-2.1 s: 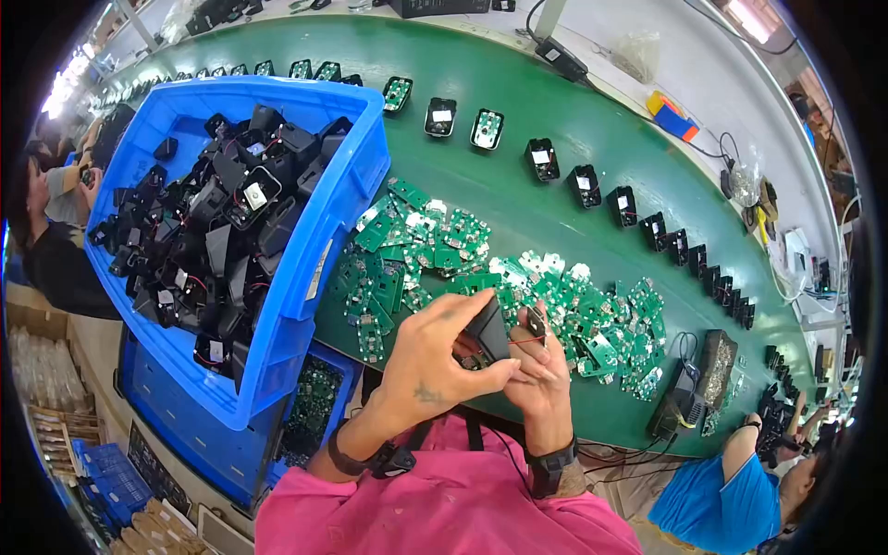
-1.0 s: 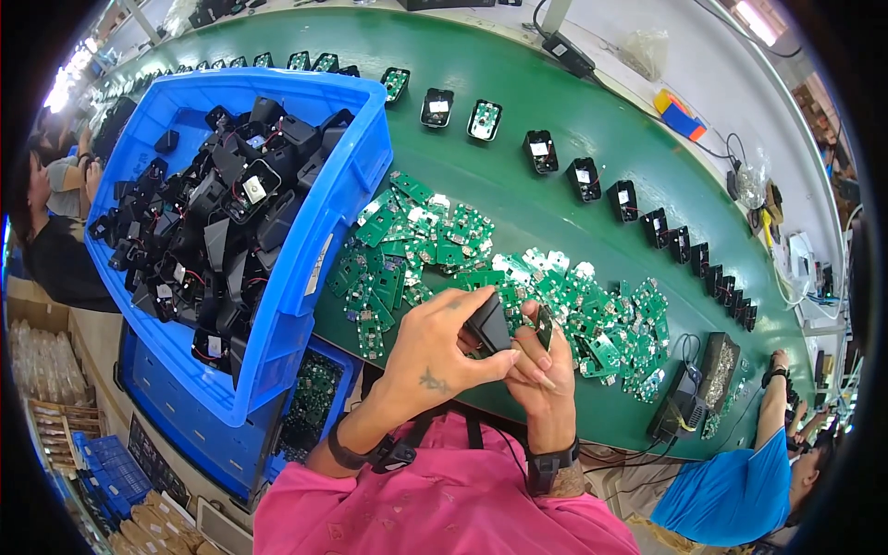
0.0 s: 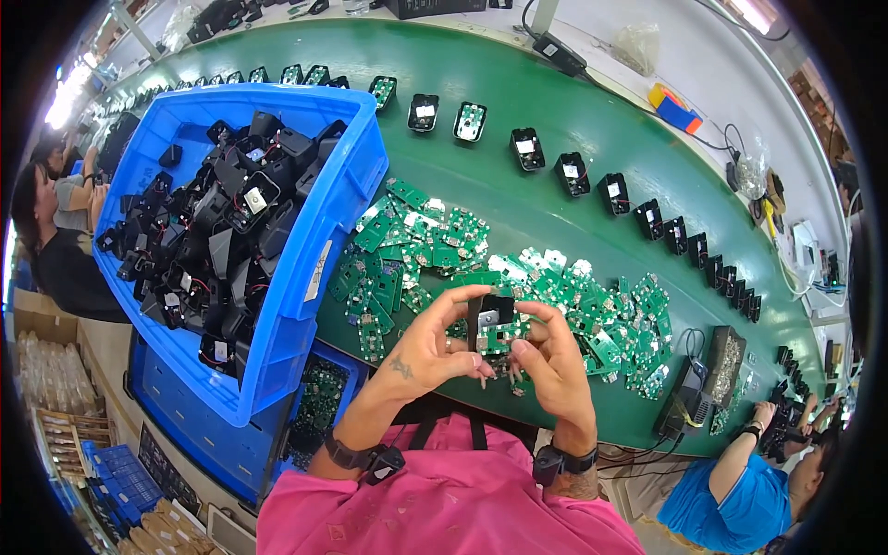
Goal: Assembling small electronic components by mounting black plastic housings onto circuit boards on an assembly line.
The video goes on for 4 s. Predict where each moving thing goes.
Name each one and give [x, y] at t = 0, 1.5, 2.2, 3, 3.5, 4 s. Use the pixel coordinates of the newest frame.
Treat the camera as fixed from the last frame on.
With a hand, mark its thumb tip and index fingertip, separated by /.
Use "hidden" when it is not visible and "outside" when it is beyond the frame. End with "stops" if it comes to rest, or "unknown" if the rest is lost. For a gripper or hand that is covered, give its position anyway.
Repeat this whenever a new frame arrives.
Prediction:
black plastic housing: [488, 319] [504, 326] [502, 327] [521, 319] [515, 320] [521, 297]
green circuit board: [501, 336] [502, 353] [499, 339] [521, 329] [513, 321] [521, 297]
left hand: [482, 362]/[485, 292] [488, 360]/[506, 304] [487, 358]/[488, 303] [486, 343]/[494, 286] [487, 325]/[492, 288] [493, 303]/[500, 273]
right hand: [514, 346]/[512, 313] [510, 356]/[510, 354] [498, 352]/[502, 356] [516, 328]/[521, 343] [512, 321]/[513, 289] [512, 302]/[524, 266]

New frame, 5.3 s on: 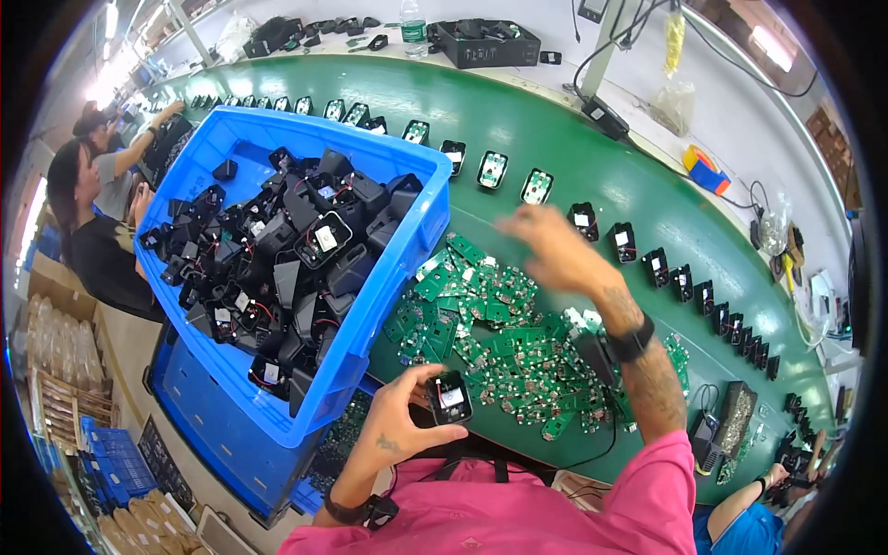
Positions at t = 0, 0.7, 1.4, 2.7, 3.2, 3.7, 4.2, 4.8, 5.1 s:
black plastic housing: [448, 397] [500, 390] [534, 377] [550, 369] [545, 376] [553, 380] [543, 379] [558, 383] [569, 380]
green circuit board: hidden [560, 357] [550, 381] [544, 388] [537, 394] [545, 396] [535, 393] [555, 407] [559, 399]
left hand: [466, 432]/[443, 365] [537, 424]/[521, 345] [545, 414]/[540, 337] [534, 394]/[537, 346] [523, 401]/[536, 348] [527, 413]/[547, 357] [518, 409]/[525, 354] [526, 402]/[547, 362] [526, 389]/[547, 353]
right hand: [539, 260]/[517, 222] [584, 346]/[550, 335] [545, 410]/[569, 371] [549, 394]/[548, 385] [546, 407]/[551, 408] [544, 410]/[548, 408] [534, 398]/[541, 395] [549, 395]/[548, 404] [549, 399]/[548, 410]

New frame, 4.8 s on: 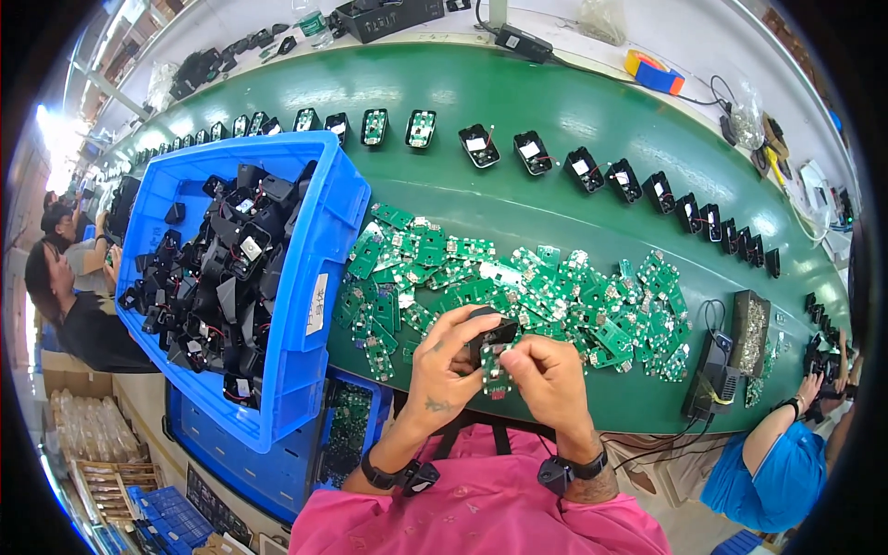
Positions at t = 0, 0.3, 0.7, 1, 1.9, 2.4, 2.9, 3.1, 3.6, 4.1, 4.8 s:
black plastic housing: [493, 340] [504, 334] [512, 335] [511, 336] [590, 223] [520, 152] [458, 138] [422, 138] stops
green circuit board: [495, 368] [499, 358] [513, 339] [511, 334] [598, 224] [513, 167] [457, 136] [422, 137] stops
black plastic housing: [479, 146] [479, 146] [479, 146] [479, 146] [479, 146] [443, 173] [443, 395] [421, 403] [438, 360] [452, 352] [464, 324]
green circuit board: hidden hidden hidden hidden hidden hidden hidden hidden [488, 226] [508, 312] [486, 321]
left hand: [487, 363]/[493, 316] [482, 350]/[489, 306] [490, 353]/[497, 307] [491, 338]/[495, 304] [484, 185]/[446, 119] [471, 191]/[431, 169] [462, 426]/[443, 370] [452, 434]/[428, 377] [459, 391]/[440, 328] [482, 384]/[453, 318] [478, 366]/[472, 295]
right hand: [505, 352]/[509, 361] [505, 356]/[511, 368] [514, 338]/[525, 354] [514, 337]/[517, 315] [594, 218]/[582, 203] [556, 152]/[539, 164] [473, 131]/[487, 123] [472, 194]/[477, 169] [491, 247]/[498, 229] [519, 301]/[498, 306] [491, 359]/[481, 289]

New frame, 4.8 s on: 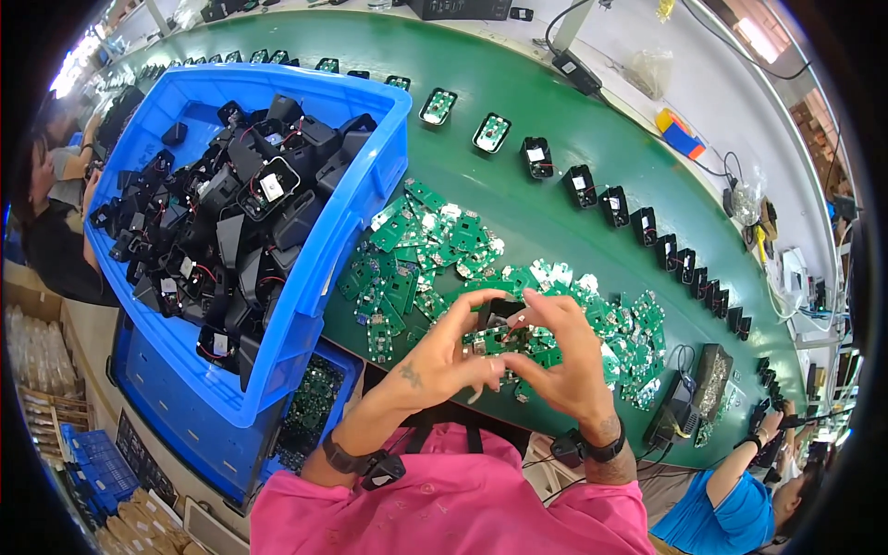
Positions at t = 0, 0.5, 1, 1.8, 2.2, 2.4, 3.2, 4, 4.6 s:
black plastic housing: [499, 319] [498, 324] [508, 319] [511, 345] [514, 342] [516, 342] [486, 329] [513, 368] [507, 359]
green circuit board: [516, 321] [498, 339] [505, 344] [513, 355] [517, 354] [518, 353] [471, 345] [522, 399] [507, 361]
left hand: [498, 363]/[500, 293] [491, 351]/[498, 300] [492, 350]/[503, 294] [499, 360]/[529, 305] [505, 365]/[531, 307] [505, 365]/[529, 309] [480, 360]/[474, 298] [505, 385]/[521, 340] [492, 360]/[506, 318]
right hand: [507, 358]/[525, 290] [519, 337]/[515, 326] [520, 351]/[526, 350] [527, 365]/[529, 358] [531, 366]/[533, 360] [530, 364]/[532, 360] [505, 361]/[513, 322] [537, 383]/[530, 373] [510, 371]/[509, 382]

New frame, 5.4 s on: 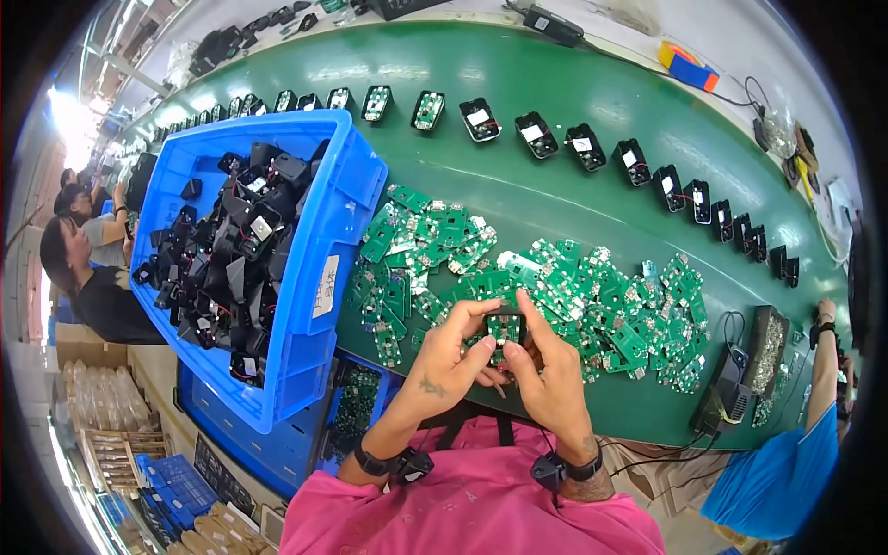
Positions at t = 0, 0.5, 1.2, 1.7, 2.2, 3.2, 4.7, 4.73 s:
black plastic housing: [504, 333] [502, 320] [471, 163] [521, 120] [494, 115] stops
green circuit board: [504, 333] [502, 320] [471, 163] [523, 119] [494, 114] stops
black plastic housing: [537, 135] [537, 135] [531, 128] [631, 180] [468, 315] [468, 381] [504, 328] [504, 325]
left hand: [491, 340]/[493, 301] [491, 329]/[494, 291] [464, 166]/[471, 146] [517, 116]/[498, 84] [480, 312]/[477, 270] [482, 397]/[492, 355] [521, 360]/[506, 294] [520, 358]/[505, 296]
right hand: [511, 346]/[520, 298] [510, 331]/[513, 286] [554, 145]/[525, 102] [626, 228]/[635, 139] [508, 332]/[502, 290] [525, 371]/[521, 348] [540, 336]/[538, 336] [533, 336]/[535, 334]

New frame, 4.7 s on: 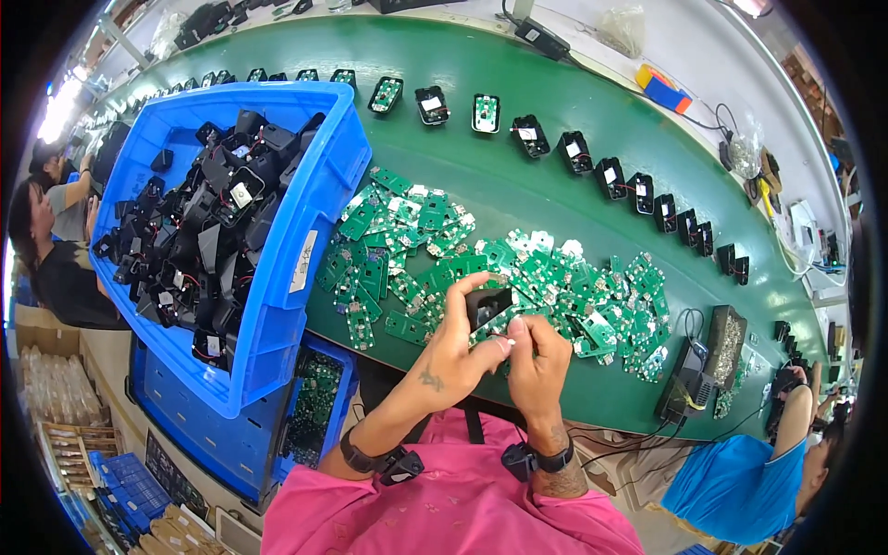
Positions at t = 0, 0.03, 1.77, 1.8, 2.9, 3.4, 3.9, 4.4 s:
black plastic housing: [488, 307] [487, 305] [502, 327] [504, 327] [450, 325] [471, 323] [468, 322] [516, 336]
green circuit board: [495, 325] [494, 323] [494, 355] [496, 354] [468, 348] [493, 352] [483, 350] [515, 339]
left hand: [500, 343]/[484, 280] [498, 341]/[482, 282] [490, 364]/[502, 292] [491, 364]/[503, 292] [460, 363]/[446, 291] [460, 322]/[460, 282] [481, 339]/[463, 288] [499, 354]/[514, 305]
right hand: [516, 321]/[513, 322] [509, 321]/[510, 319] [510, 374]/[514, 371] [511, 374]/[514, 371] [495, 345]/[499, 344] [498, 349]/[495, 358] [485, 367]/[492, 369] [523, 342]/[534, 355]

